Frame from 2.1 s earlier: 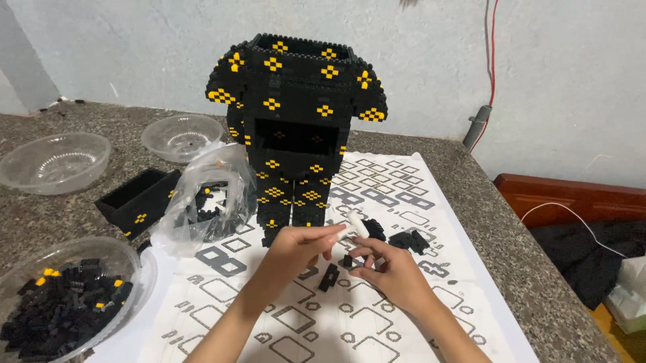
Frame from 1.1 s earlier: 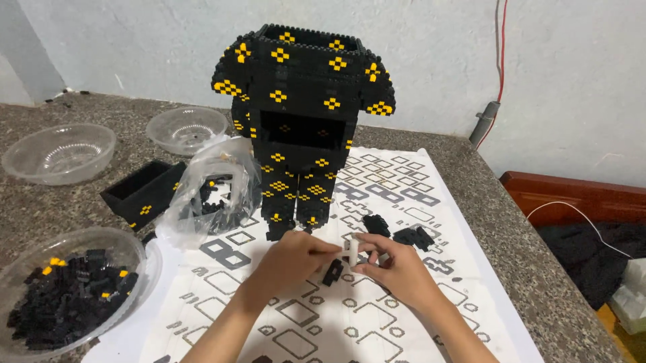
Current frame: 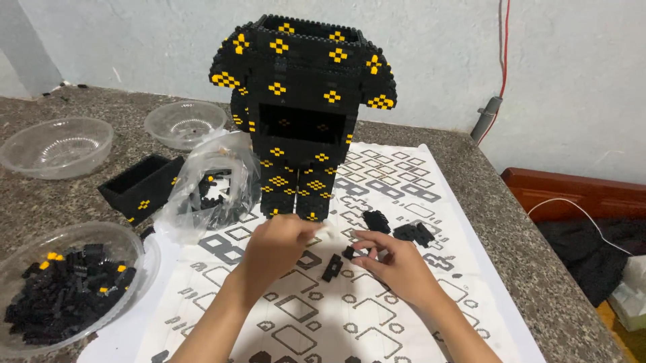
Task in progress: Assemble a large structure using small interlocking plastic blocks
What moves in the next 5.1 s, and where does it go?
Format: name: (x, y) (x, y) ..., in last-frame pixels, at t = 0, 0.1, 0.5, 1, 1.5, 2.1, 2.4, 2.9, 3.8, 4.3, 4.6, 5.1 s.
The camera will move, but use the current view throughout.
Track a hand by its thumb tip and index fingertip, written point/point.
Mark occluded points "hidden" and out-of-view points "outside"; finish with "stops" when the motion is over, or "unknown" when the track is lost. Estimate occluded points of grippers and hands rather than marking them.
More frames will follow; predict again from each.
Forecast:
small white-headed mallet with wooden handle: (319, 233) (317, 231) (326, 230) (336, 228) hidden hidden hidden hidden hidden hidden hidden hidden
small black block assembly: (349, 253) (349, 253) (349, 253) (353, 259) (357, 243) (361, 239) (360, 240) stops
left hand: (308, 232)/(321, 232) (299, 236)/(319, 233) (337, 248)/(334, 247) (353, 264)/(354, 257) (353, 247)/(357, 241) (353, 239)/(359, 235) (353, 239)/(359, 235) (353, 240)/(359, 237) (351, 240)/(358, 238) stops
right hand: (357, 260)/(354, 237) (359, 254)/(356, 234) (376, 241)/(370, 233) (367, 252)/(363, 236) (374, 244)/(368, 232) (372, 242)/(367, 230) (370, 243)/(365, 232) (370, 245)/(365, 235) stops

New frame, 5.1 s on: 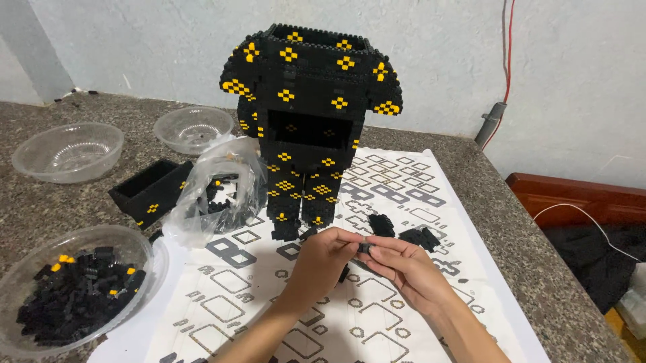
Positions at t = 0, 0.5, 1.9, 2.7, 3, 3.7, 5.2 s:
left hand: (353, 244)/(364, 244) (359, 246)/(365, 241) (353, 245)/(361, 244) (355, 244)/(362, 244) (355, 245)/(362, 243) (356, 246)/(363, 243) (329, 254)/(326, 239)

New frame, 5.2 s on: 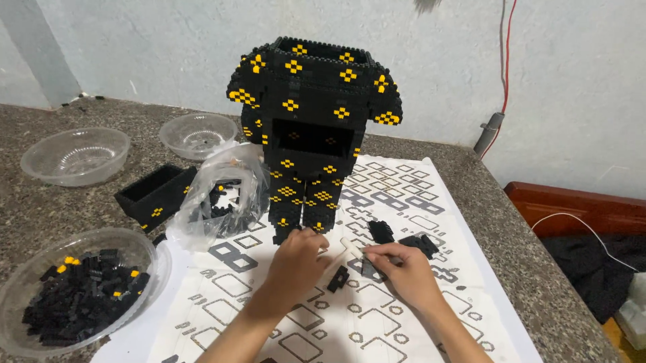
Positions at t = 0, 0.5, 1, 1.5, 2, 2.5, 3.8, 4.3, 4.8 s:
small white-headed mallet with wooden handle: (334, 259) (343, 255) (357, 259) (360, 263) (359, 251) (352, 256) (358, 239) (370, 253) (357, 258)
small black block assembly: (365, 252) (364, 260) (363, 262) (361, 268) (361, 264) (361, 267) (361, 261) (363, 269) (358, 267)
left hand: (329, 259)/(325, 245) (334, 254)/(332, 259) (353, 254)/(361, 263) (352, 260)/(363, 259) (354, 252)/(365, 250) (343, 254)/(349, 264) (340, 251)/(358, 234) (349, 261)/(371, 248) (347, 257)/(364, 252)
right hand: (369, 254)/(362, 252) (363, 271)/(362, 240) stops

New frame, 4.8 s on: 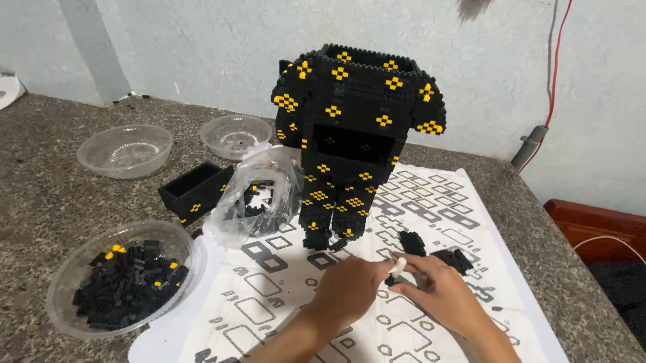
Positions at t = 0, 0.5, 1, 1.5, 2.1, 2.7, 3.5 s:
small white-headed mallet with wooden handle: (391, 270) (391, 271) (397, 262) (399, 255) (387, 266) (328, 264) (328, 264)
left hand: (381, 268)/(397, 265) (383, 266)/(397, 259) (368, 277)/(401, 260) (377, 269)/(400, 253) (369, 270)/(397, 254) (297, 232)/(312, 234) (247, 225)/(250, 212)

